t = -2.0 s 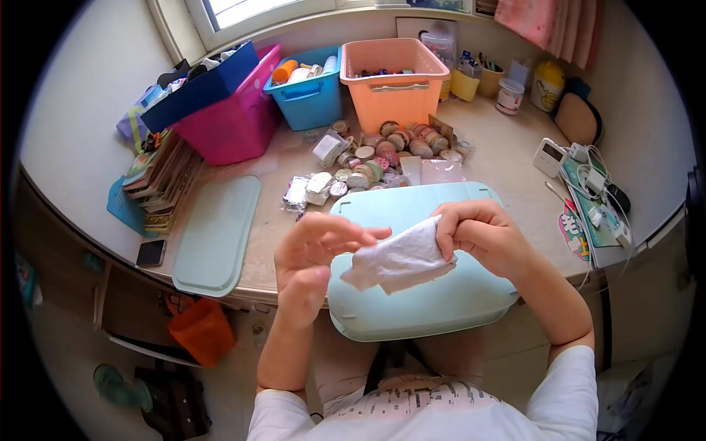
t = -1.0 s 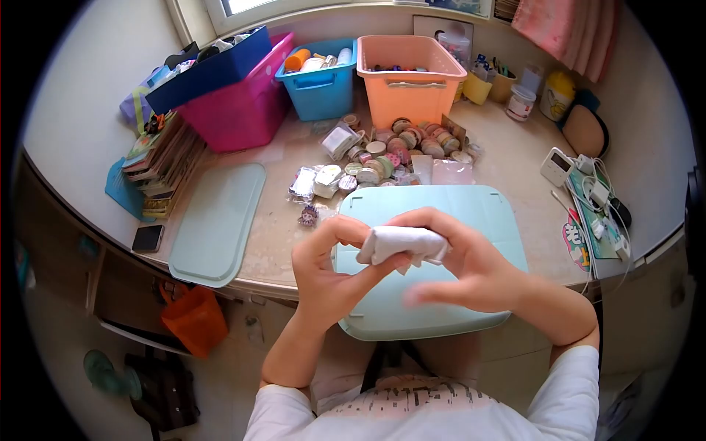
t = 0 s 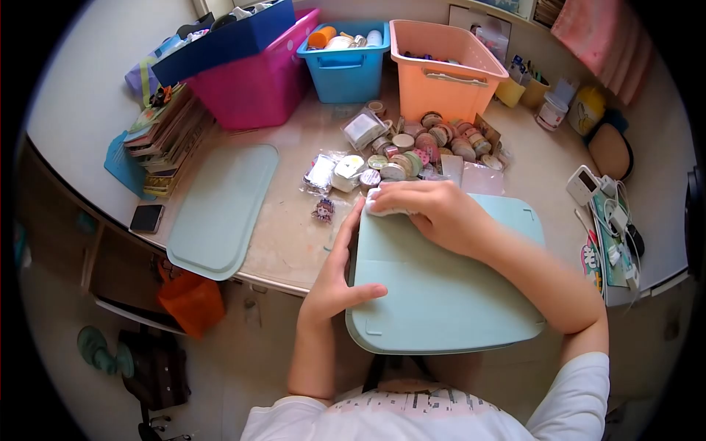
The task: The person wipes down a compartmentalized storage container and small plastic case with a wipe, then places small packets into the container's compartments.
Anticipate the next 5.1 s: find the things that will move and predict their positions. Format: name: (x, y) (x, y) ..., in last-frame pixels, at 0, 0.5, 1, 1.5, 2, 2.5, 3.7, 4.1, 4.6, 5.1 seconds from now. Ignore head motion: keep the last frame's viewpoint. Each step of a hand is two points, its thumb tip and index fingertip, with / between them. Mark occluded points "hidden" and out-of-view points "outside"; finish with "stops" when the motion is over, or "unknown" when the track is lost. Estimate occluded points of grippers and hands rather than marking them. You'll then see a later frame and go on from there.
white wipe: (375, 202) (382, 229) (408, 234) (407, 197) (369, 259) (385, 262) (409, 275) (401, 346) (376, 321) (360, 336)
right hand: (407, 215)/(377, 205) (414, 238)/(390, 236) (414, 245)/(406, 241) (411, 205)/(403, 192) (388, 265)/(366, 263) (407, 271)/(383, 272) (421, 282)/(406, 276) (423, 358)/(412, 351) (402, 329)/(384, 321) (402, 342)/(373, 346)

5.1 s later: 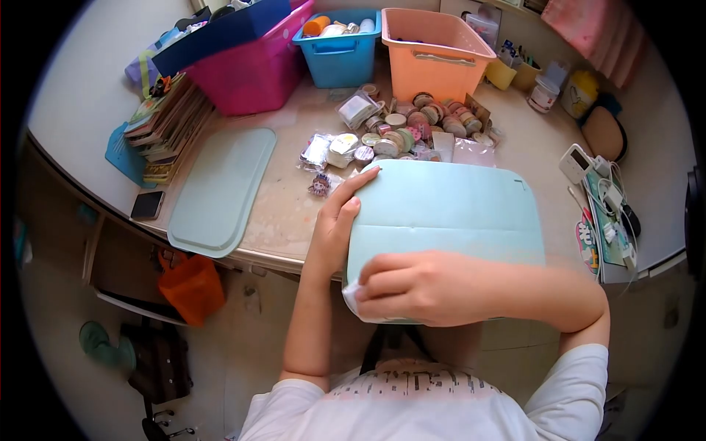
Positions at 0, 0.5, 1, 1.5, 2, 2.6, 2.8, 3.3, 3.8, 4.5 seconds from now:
white wipe: (355, 298) (421, 245) (411, 252) (427, 243) (440, 288) (427, 286) (414, 283) (460, 248) (416, 215) (416, 166)
right hand: (397, 305)/(368, 308) (437, 259)/(417, 241) (423, 259)/(416, 249) (435, 259)/(435, 246) (447, 286)/(437, 279) (435, 284)/(432, 278) (422, 275)/(420, 270) (468, 257)/(464, 250) (425, 219)/(422, 211) (418, 173)/(402, 168)

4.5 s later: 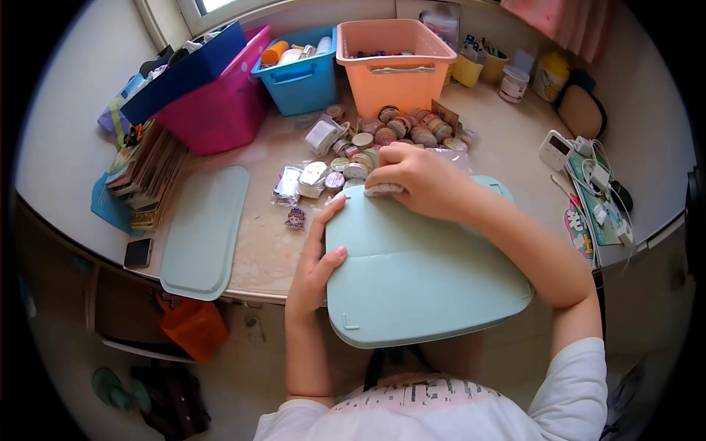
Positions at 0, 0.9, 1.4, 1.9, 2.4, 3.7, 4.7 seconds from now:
white wipe: (383, 190) (414, 191) (408, 236) (375, 211) (393, 233) (425, 217) (413, 194)
left hand: (345, 253)/(344, 201) (344, 256)/(343, 201) (344, 255)/(343, 203) (345, 254)/(343, 202) (346, 257)/(345, 202) (422, 293)/(381, 199) (384, 238)/(387, 198)
right hand: (387, 196)/(369, 194) (417, 195)/(410, 190) (417, 238)/(398, 239) (396, 215)/(379, 209) (417, 244)/(398, 240) (448, 230)/(425, 221) (424, 210)/(414, 201)

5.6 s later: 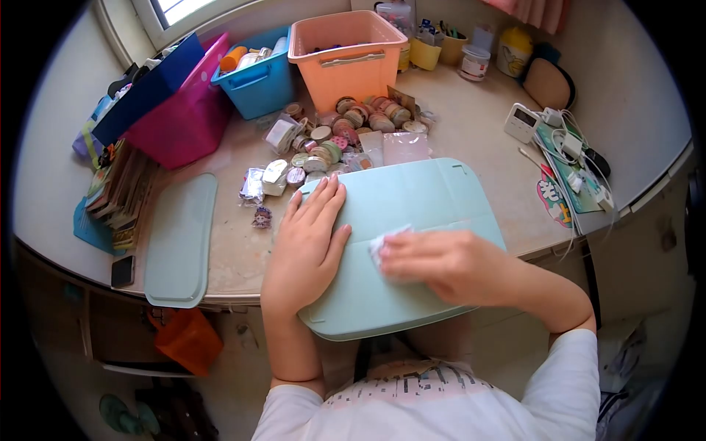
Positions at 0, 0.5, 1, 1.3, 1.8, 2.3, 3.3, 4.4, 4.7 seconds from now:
white wipe: (386, 247) (407, 238) (404, 301) (444, 335) (479, 276) (457, 279) (476, 292) (423, 206) (417, 170)
right hand: (424, 268)/(388, 268) (429, 257)/(413, 246) (432, 319)/(414, 311) (469, 341)/(456, 333) (489, 281)/(474, 261) (476, 268)/(454, 261) (487, 295)/(470, 283) (439, 206)/(419, 197) (434, 177)/(417, 170)

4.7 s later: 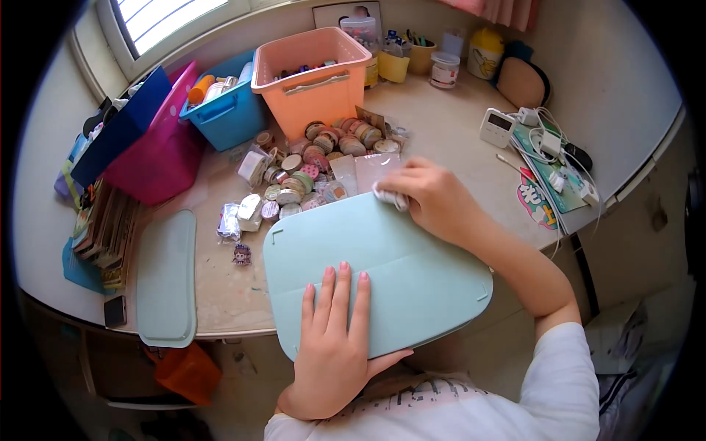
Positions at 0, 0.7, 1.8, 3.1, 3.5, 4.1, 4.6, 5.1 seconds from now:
white wipe: (389, 196) (437, 255) (430, 203) (470, 278) (481, 301) (474, 307) (451, 246) (419, 224)
right hand: (407, 201)/(389, 196) (450, 246)/(428, 234) (446, 207)/(430, 197) (486, 273)/(467, 261) (496, 296)/(477, 287) (496, 308)/(479, 301) (472, 246)/(448, 238) (448, 219)/(417, 211)

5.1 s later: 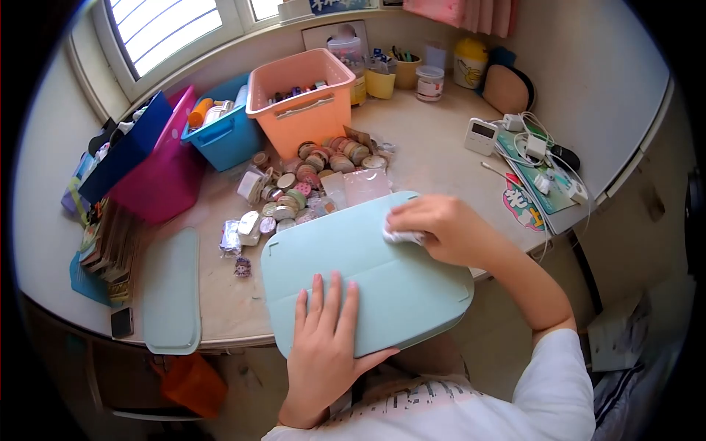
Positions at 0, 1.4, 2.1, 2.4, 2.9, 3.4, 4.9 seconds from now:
white wipe: (400, 233) (393, 357) (448, 313) (336, 354) (336, 353) (349, 344) (355, 341)
mint green plastic storage container: (365, 276) (416, 334) (394, 332) (402, 326) (402, 324) (408, 323) (420, 321)
left hand: (392, 347)/(346, 287) (388, 377)/(346, 338) (357, 373)/(317, 331) (361, 374)/(321, 331) (359, 370)/(321, 328) (368, 366)/(330, 323) (379, 358)/(345, 322)
right hand: (428, 226)/(398, 220) (409, 352)/(390, 337) (444, 318)/(431, 301) (353, 358)/(339, 337) (351, 357)/(335, 341) (355, 347)/(343, 329) (361, 363)/(352, 350)

